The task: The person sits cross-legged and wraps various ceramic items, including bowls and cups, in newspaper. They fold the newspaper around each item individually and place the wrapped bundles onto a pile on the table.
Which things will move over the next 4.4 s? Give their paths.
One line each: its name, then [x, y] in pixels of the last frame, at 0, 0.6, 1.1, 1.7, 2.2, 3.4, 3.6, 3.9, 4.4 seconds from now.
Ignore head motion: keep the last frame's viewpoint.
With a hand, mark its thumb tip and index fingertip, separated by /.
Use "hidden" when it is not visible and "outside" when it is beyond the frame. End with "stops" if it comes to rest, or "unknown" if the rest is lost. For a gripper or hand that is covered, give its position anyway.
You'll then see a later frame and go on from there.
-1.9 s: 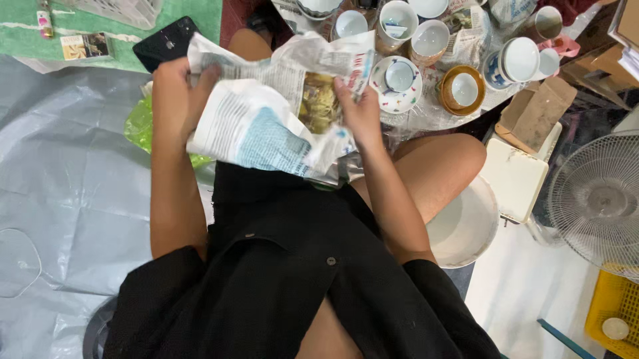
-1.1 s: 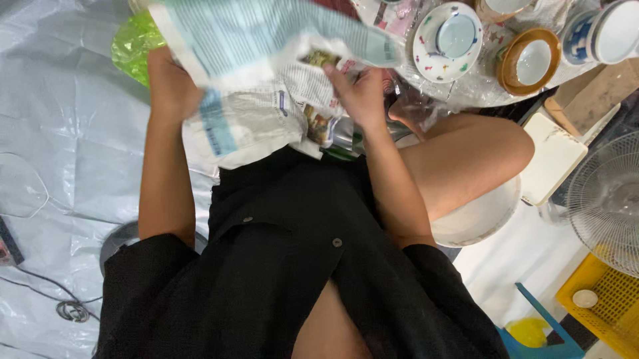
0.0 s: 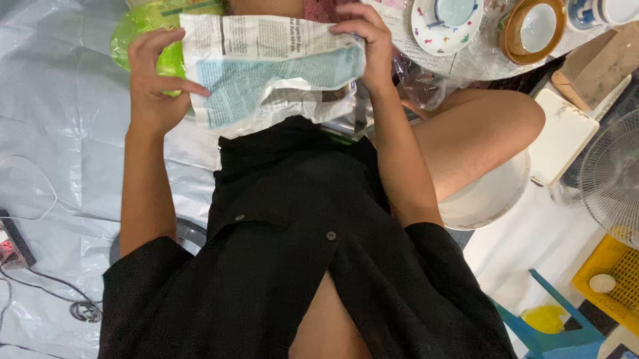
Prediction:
newspaper sheet with blue panel and food photo: [272, 70] [268, 65] [265, 70] [299, 91] [301, 102] [300, 42] [298, 44] [294, 72] [276, 55]
left hand: [195, 86]/[206, 89] [291, 84]/[296, 43] [316, 124]/[330, 90] [281, 45]/[268, 43] [279, 78]/[253, 71] [261, 29]/[263, 26] [260, 35]/[261, 25] [244, 49]/[249, 39] [231, 52]/[236, 35]
right hand: [335, 46]/[335, 33] [329, 46]/[326, 39] [337, 35]/[340, 15] [359, 24]/[358, 24] [349, 43]/[359, 29] [344, 42]/[347, 24] [340, 45]/[342, 29] [340, 55]/[341, 45] [311, 54]/[322, 8]

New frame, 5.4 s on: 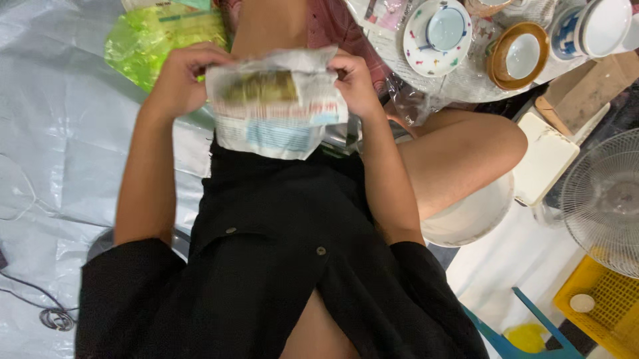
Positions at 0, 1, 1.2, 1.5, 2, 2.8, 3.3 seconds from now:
newspaper sheet with blue panel and food photo: [275, 102] [277, 141] [287, 129] [288, 118] [301, 47] [303, 88] [296, 100]
left hand: [227, 81]/[235, 69] [279, 98]/[269, 90] [277, 94]/[263, 86] [277, 90]/[254, 81] [283, 52]/[278, 47] [279, 77]/[284, 81] [274, 88]/[269, 76]
right hand: [316, 82]/[313, 71] [294, 107]/[305, 93] [300, 103]/[307, 93] [320, 89]/[322, 79] [337, 90]/[356, 36] [332, 69]/[332, 45] [316, 91]/[322, 69]

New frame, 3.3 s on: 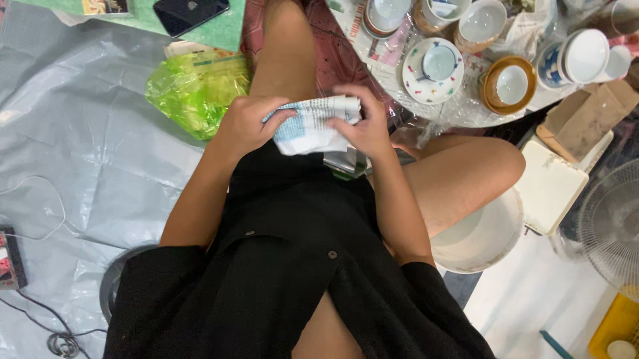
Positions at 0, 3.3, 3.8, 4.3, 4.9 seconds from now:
left hand: [294, 114]/[290, 104] [464, 101]/[500, 81] [457, 101]/[493, 76] [453, 69]/[476, 41] [428, 15]/[445, 10]
right hand: [330, 118]/[336, 100] [542, 32]/[542, 31] [538, 19]/[545, 20] unknown

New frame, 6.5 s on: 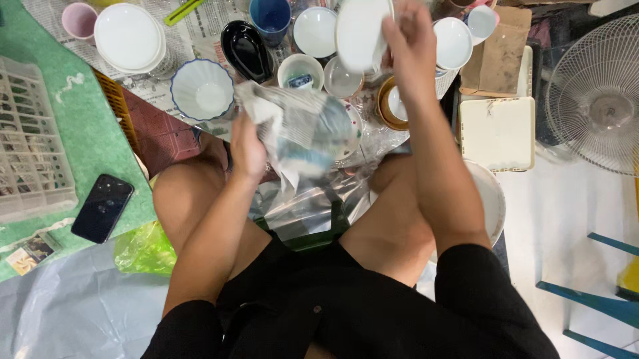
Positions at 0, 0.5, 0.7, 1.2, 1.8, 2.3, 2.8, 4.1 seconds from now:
newspaper sheet with blue banner: [298, 130] [309, 159] [305, 154] [287, 149] [308, 146] [292, 136] [297, 159] [295, 147]
left hand: [254, 117]/[263, 108] [265, 118]/[295, 129] [261, 114]/[289, 125] [246, 112]/[265, 103] [249, 117]/[253, 122] [247, 113]/[242, 108] [233, 141]/[248, 137] [264, 141]/[253, 141]

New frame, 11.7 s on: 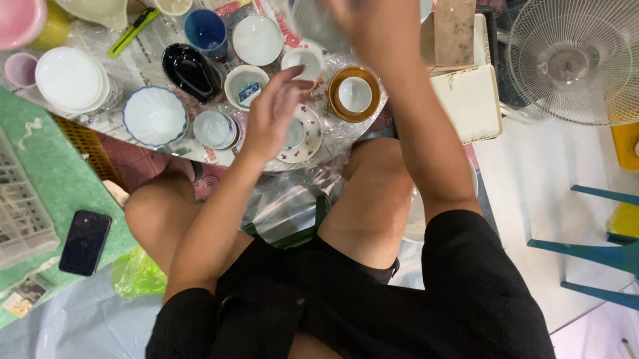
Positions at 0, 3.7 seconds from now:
crumpled newspaper wrapping with red headline: [319, 22] [217, 187]
left hand: [295, 96]/[297, 69] [250, 191]/[251, 183]
right hand: [319, 32]/[343, 26] [273, 53]/[280, 54]

